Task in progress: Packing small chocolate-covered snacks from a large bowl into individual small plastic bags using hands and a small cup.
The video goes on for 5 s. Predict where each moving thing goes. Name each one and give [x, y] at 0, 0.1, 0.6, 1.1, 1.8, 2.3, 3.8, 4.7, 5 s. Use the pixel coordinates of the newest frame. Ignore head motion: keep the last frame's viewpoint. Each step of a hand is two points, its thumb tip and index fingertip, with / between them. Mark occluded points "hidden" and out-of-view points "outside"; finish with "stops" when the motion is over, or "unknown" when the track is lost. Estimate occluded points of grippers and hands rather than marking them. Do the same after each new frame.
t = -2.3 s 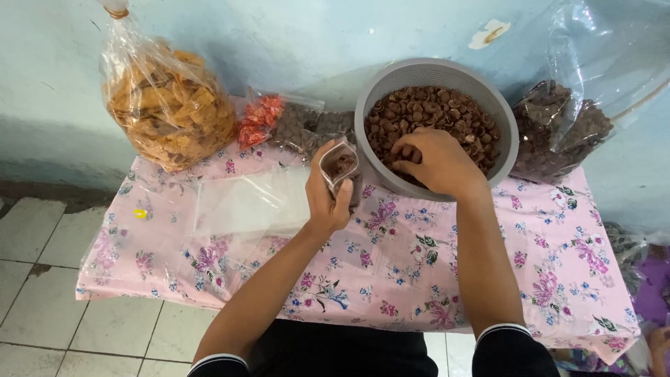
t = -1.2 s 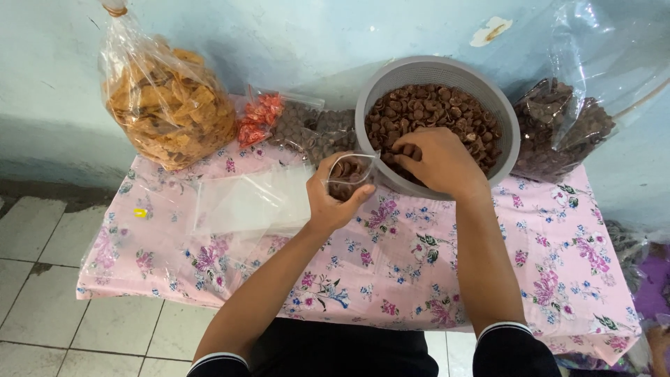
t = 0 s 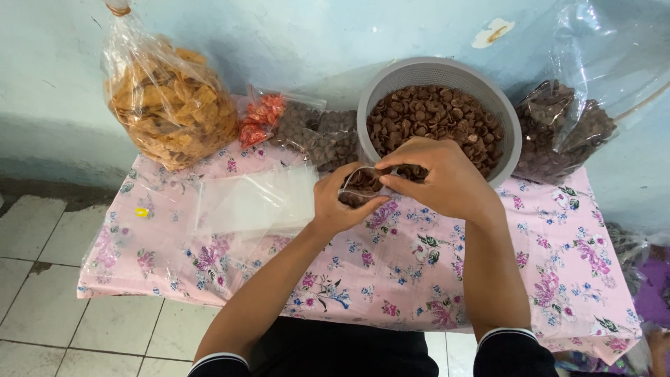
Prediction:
small zip bag filled with chocolate snacks: [362, 186] [363, 186] [364, 187] [366, 191] [368, 194] [368, 196] [377, 168] [367, 157] [369, 145]
left hand: [388, 195]/[365, 164] [389, 195]/[367, 164] [390, 194]/[371, 166] [392, 199]/[375, 172] [396, 205]/[378, 170] [394, 204]/[377, 175] [433, 143]/[398, 168] [400, 128]/[406, 131] [391, 111]/[399, 112]
right hand: [385, 177]/[375, 166] [388, 180]/[376, 170] [385, 180]/[378, 173] [382, 181]/[384, 169] [368, 182]/[374, 170] [362, 187]/[370, 172] [409, 149]/[401, 156] [397, 144]/[383, 129] [401, 128]/[396, 110]

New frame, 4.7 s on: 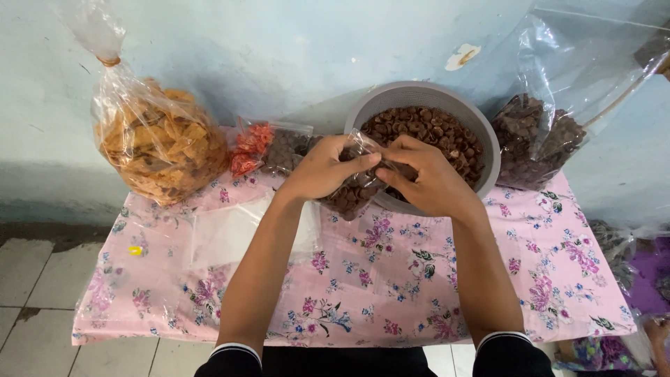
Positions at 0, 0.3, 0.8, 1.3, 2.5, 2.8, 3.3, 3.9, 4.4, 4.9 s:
small zip bag filled with chocolate snacks: [355, 182] [356, 171] [350, 169] [352, 172] [356, 170] [354, 173] [357, 171] [359, 169] [355, 170] [349, 179]
left hand: [382, 154]/[389, 155] [373, 139]/[381, 138] [364, 143]/[371, 141] [369, 149]/[375, 153] [367, 135]/[358, 126] [373, 144]/[365, 137] [367, 138]/[367, 139] [374, 144]/[373, 144] [373, 145]/[370, 145] [366, 145]/[365, 149]
right hand: [382, 168]/[368, 154] [385, 152]/[378, 135] [385, 158]/[385, 146] [379, 159]/[382, 146] [386, 144]/[401, 145] [374, 152]/[391, 150] [381, 145]/[398, 152] [375, 148]/[378, 153] [373, 148]/[372, 155] [363, 161]/[360, 165]

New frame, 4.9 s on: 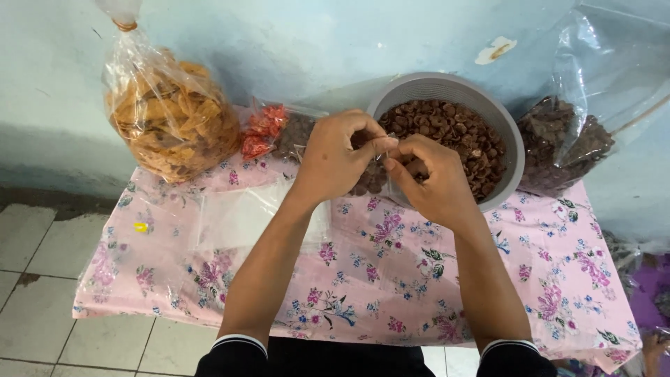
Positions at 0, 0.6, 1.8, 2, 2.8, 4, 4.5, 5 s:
small zip bag filled with chocolate snacks: [372, 173] [364, 178] [367, 168] [370, 170] [374, 184] [330, 136] [336, 145] [332, 139]
left hand: [395, 138]/[393, 142] [393, 137]/[387, 146] [375, 120]/[370, 131] [386, 128]/[381, 139] [401, 152]/[405, 154] [288, 112]/[283, 103] [319, 142]/[310, 133] [322, 118]/[300, 108]
right hand: [388, 155]/[383, 159] [382, 168]/[384, 175] [386, 191]/[388, 195] [387, 186]/[390, 192] [395, 157]/[391, 168] [407, 158]/[397, 159] [402, 157]/[396, 160] [357, 200]/[351, 195]

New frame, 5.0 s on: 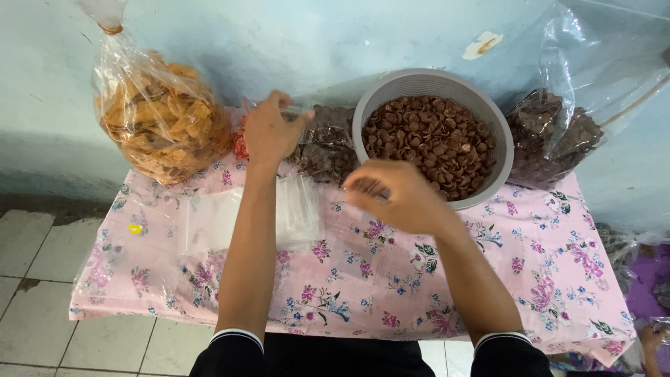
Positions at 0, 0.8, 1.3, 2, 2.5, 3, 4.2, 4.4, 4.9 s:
small clear zip bag: hidden [271, 207] [362, 142] [403, 131] [394, 138] [366, 135] [403, 92] [406, 91] [399, 99]
left hand: [313, 115]/[290, 106] [131, 111]/[133, 97] [386, 230]/[400, 116] [417, 202]/[426, 99] [428, 180]/[421, 91] [424, 164]/[430, 110] outside outside/[410, 369] outside
right hand: [346, 195]/[341, 191] [290, 233]/[275, 239] [399, 127]/[389, 109] [419, 132]/[434, 106] [416, 142]/[416, 117] [394, 152]/[391, 125] [432, 111]/[443, 89] [434, 111]/[447, 87] [428, 120]/[440, 86]

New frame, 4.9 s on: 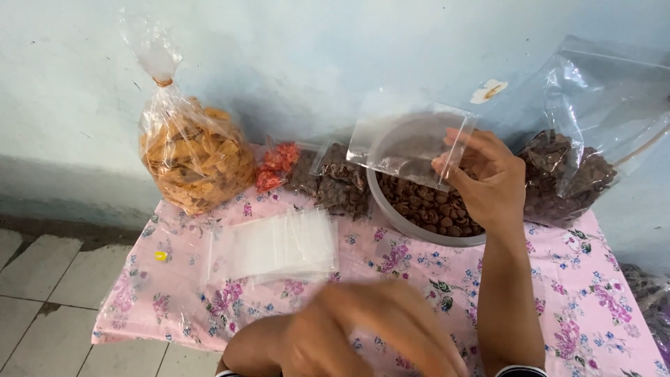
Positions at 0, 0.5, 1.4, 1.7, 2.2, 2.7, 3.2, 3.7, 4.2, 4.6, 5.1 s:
small clear zip bag: [410, 141] [377, 177] [386, 178] [391, 181] [391, 180] [395, 180] [379, 179] [399, 173] [367, 148] [378, 159] [373, 162]
left hand: outside [414, 198]/[427, 143] [410, 197]/[398, 143] [413, 202]/[409, 154] [406, 204]/[399, 155] [408, 200]/[400, 148] [425, 190]/[415, 151] [406, 185]/[426, 147] [392, 165]/[370, 106] [396, 187]/[388, 127] [380, 186]/[379, 131]
right hand: [437, 160]/[447, 130] [402, 203]/[410, 171] [406, 200]/[412, 183] [413, 193]/[415, 185] [419, 169]/[417, 161] [419, 166]/[418, 153] [408, 180]/[405, 172] [416, 181]/[423, 164] [393, 181]/[386, 174] [390, 197]/[382, 186] [393, 197]/[389, 190]

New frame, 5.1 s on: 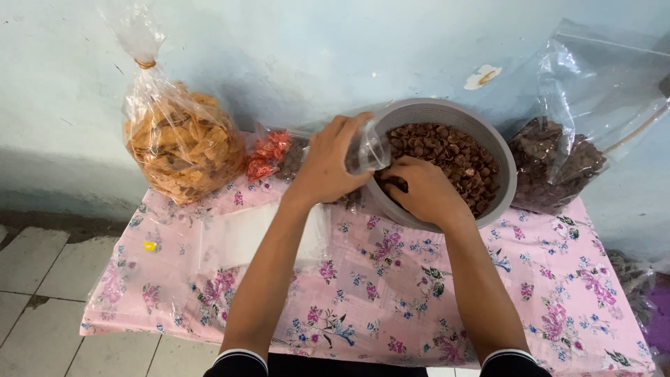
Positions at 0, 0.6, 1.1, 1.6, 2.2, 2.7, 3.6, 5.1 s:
small clear zip bag: [365, 149] [351, 151] [380, 165] [381, 164] [382, 166] [374, 164] [376, 166] [382, 173]
left hand: [373, 173]/[372, 116] [357, 181]/[355, 124] [401, 193]/[389, 138] [390, 192]/[389, 139] [392, 189]/[392, 141] [385, 187]/[379, 144] [382, 191]/[382, 147] [389, 193]/[394, 142]
right hand: [386, 184]/[382, 178] [399, 167]/[393, 158] [414, 150]/[414, 141] [426, 140]/[431, 131] [408, 153]/[411, 145] [401, 197]/[403, 181] [404, 189]/[406, 172] [410, 153]/[409, 143]

